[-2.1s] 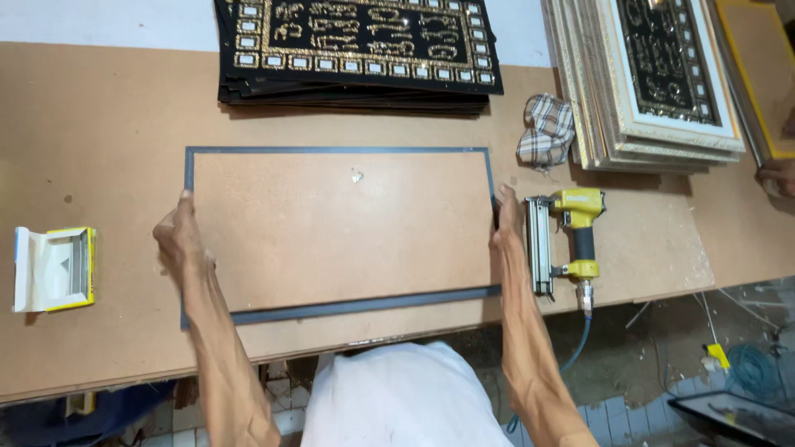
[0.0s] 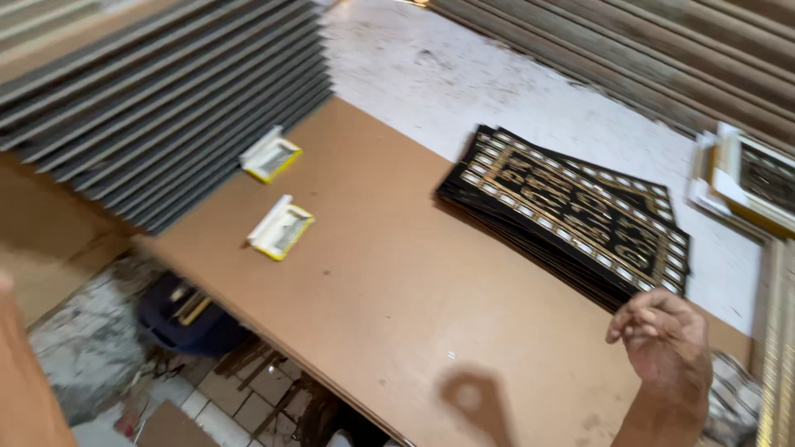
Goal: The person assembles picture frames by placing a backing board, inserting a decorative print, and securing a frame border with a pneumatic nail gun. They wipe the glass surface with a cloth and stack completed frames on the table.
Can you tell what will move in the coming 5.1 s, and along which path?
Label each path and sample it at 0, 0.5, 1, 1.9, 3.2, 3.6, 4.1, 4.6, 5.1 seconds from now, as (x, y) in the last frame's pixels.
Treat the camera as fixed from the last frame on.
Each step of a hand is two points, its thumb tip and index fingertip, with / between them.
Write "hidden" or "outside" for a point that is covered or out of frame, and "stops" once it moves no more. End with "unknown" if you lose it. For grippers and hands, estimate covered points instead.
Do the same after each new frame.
dark glazed frame with white inner border: (62, 25) (96, 67) (139, 119) (452, 337) (465, 322) stops
plaid cloth: (735, 400) (735, 400) (735, 400) (735, 400) (492, 340) (473, 369) (479, 333) (494, 328) (560, 411)
right hand: (645, 312)/(635, 313) (143, 47)/(141, 49) (353, 93)/(347, 90) (601, 432)/(627, 414) (432, 350)/(441, 323) (493, 375)/(498, 360) (468, 341)/(474, 328) (483, 326)/(481, 327) (534, 408)/(546, 406)

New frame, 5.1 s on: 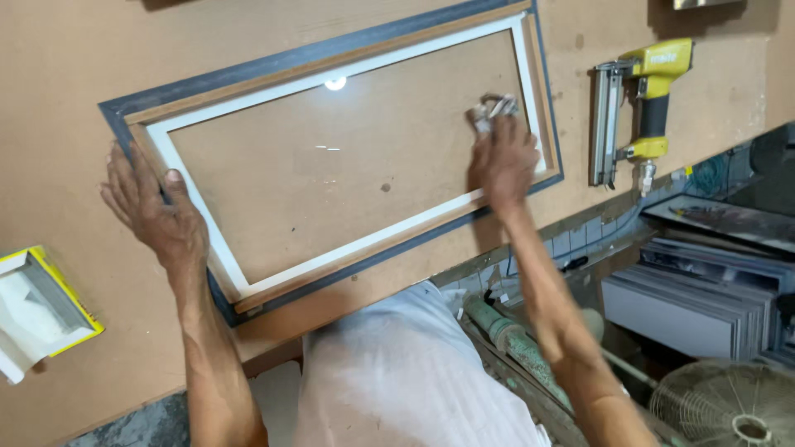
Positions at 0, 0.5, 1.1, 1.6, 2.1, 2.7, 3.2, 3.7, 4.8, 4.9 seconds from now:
plaid cloth: (494, 117) (521, 149) (257, 101) (255, 271) (327, 230) (413, 61) (209, 124) (437, 185) (482, 82) (464, 79)
left hand: (172, 170)/(131, 142) (170, 175)/(125, 149) (172, 173)/(134, 144) (160, 154)/(127, 125) (161, 153)/(125, 124) (162, 161)/(131, 134) (159, 155)/(125, 125) (163, 162)/(133, 134) (149, 174)/(112, 150) (150, 174)/(113, 150)
right hand: (469, 135)/(479, 122) (518, 155)/(525, 148) (263, 121)/(270, 117) (294, 256)/(275, 267) (356, 230)/(350, 226) (428, 65)/(426, 64) (230, 139)/(236, 143) (432, 199)/(434, 191) (483, 69)/(487, 71) (470, 49)/(475, 53)

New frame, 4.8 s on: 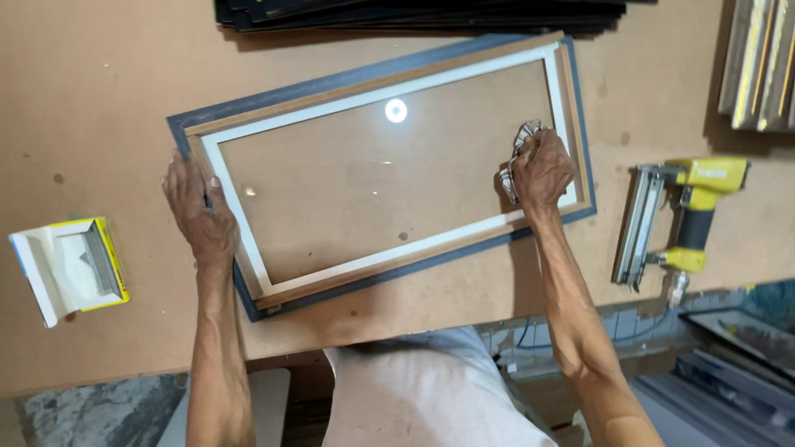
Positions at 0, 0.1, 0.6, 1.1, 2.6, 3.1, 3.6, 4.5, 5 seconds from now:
plaid cloth: (522, 159) (505, 154) (507, 194) (350, 110) (726, 51) stops
left hand: (212, 177)/(190, 152) (213, 177)/(190, 152) (233, 186)/(200, 156) (232, 170)/(193, 137) (240, 172)/(209, 146) (240, 179)/(203, 153) (255, 154)/(219, 116) outside outside
right hand: (530, 143)/(533, 146) (521, 123)/(525, 128) (515, 186)/(519, 185) (349, 110)/(346, 117) outside outside outside outside outside

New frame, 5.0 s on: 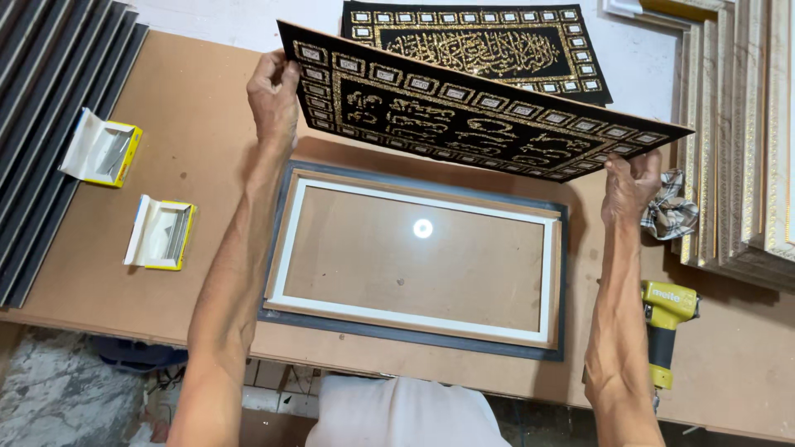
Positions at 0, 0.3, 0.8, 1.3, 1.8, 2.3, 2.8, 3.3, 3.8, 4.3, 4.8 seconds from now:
black and gold calligraphy board with brown back: (466, 118) (462, 120) (434, 215) (416, 247) (413, 260) (415, 257) (415, 251) (409, 264) (409, 275) (414, 268) (414, 259)
left hand: (299, 55)/(301, 50) (286, 80)/(296, 81) (287, 204)/(295, 191) (277, 263)/(270, 248) (275, 268)/(268, 252) (278, 280)/(263, 262) (291, 335)/(264, 286) (299, 238)/(286, 206) (320, 208)/(317, 194) (327, 206)/(321, 186) (375, 336)/(391, 322)
right hand: (605, 148)/(634, 133) (614, 140)/(629, 137) (593, 252)/(585, 231) (552, 301)/(560, 277) (552, 310)/(563, 279) (550, 319)/(571, 291) (549, 368)/(569, 335) (546, 274)/(572, 237) (552, 267)/(567, 236) (534, 253)/(544, 231) (413, 225)/(420, 198)

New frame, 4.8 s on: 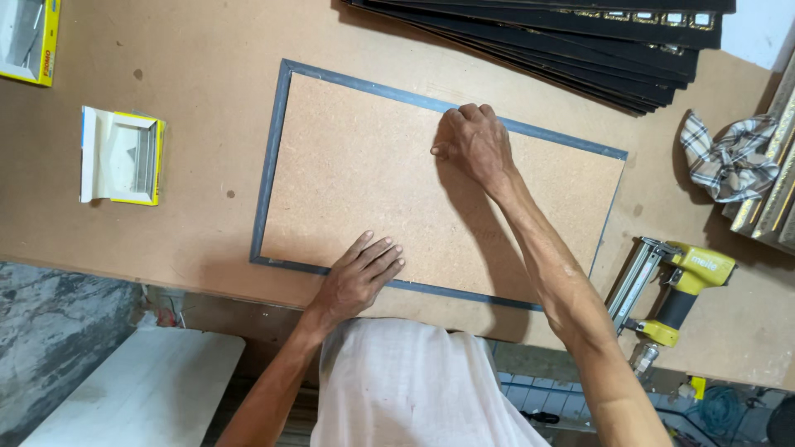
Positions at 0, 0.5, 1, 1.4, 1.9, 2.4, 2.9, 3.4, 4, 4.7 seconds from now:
yellow pneumatic nail gun: (671, 292) (671, 292) (655, 291) (687, 303) (622, 344) (625, 343) (652, 265) (653, 258) (673, 228) (651, 211)
left hand: (384, 274)/(402, 261) (458, 268)/(477, 238) (534, 297)/(563, 246) (529, 303)/(563, 246) (535, 306)/(576, 254) (535, 308)/(574, 257) (584, 194)/(592, 195) (579, 193)/(594, 197) (420, 128)/(411, 105) (353, 146)/(342, 104)
right hand: (433, 149)/(445, 115) (501, 215)/(531, 191) (628, 301)/(651, 293) (651, 317)/(651, 298) (627, 374)/(620, 331) (628, 373)/(626, 335) (648, 299)/(656, 268) (661, 296)/(661, 259) (642, 244)/(639, 237) (636, 232)/(643, 221)

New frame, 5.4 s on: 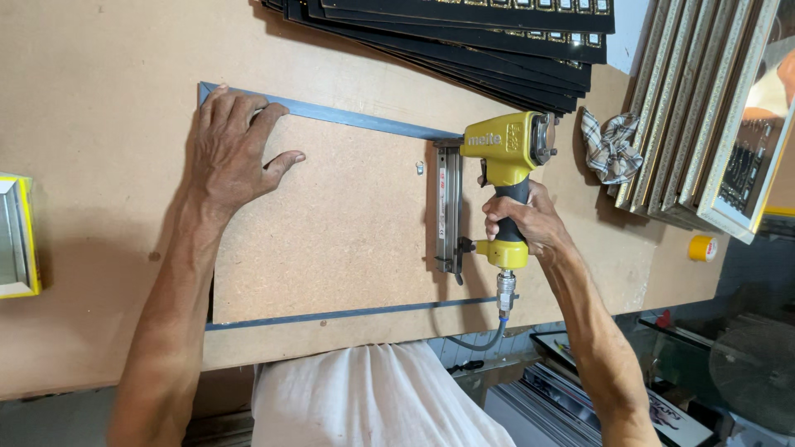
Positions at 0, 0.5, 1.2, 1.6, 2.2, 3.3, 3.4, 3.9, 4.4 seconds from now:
yellow pneumatic nail gun: (497, 189) (476, 194) (392, 156) (395, 158) (393, 168) (371, 218) (368, 233) (359, 236) (376, 247)
left hand: (300, 162)/(282, 112) (310, 162)/(291, 110) (332, 154)/(303, 101) (330, 151)/(300, 96) (299, 174)/(264, 127) (284, 252)/(265, 227) (282, 254)/(265, 232) (283, 252)/(266, 228) (296, 273)/(250, 233)
right hand: (491, 212)/(486, 188) (468, 219)/(463, 193) (385, 186)/(377, 152) (391, 190)/(388, 159) (393, 204)/(386, 175) (381, 257)/(367, 223) (378, 274)/(360, 237) (366, 276)/(357, 246) (382, 285)/(370, 250)

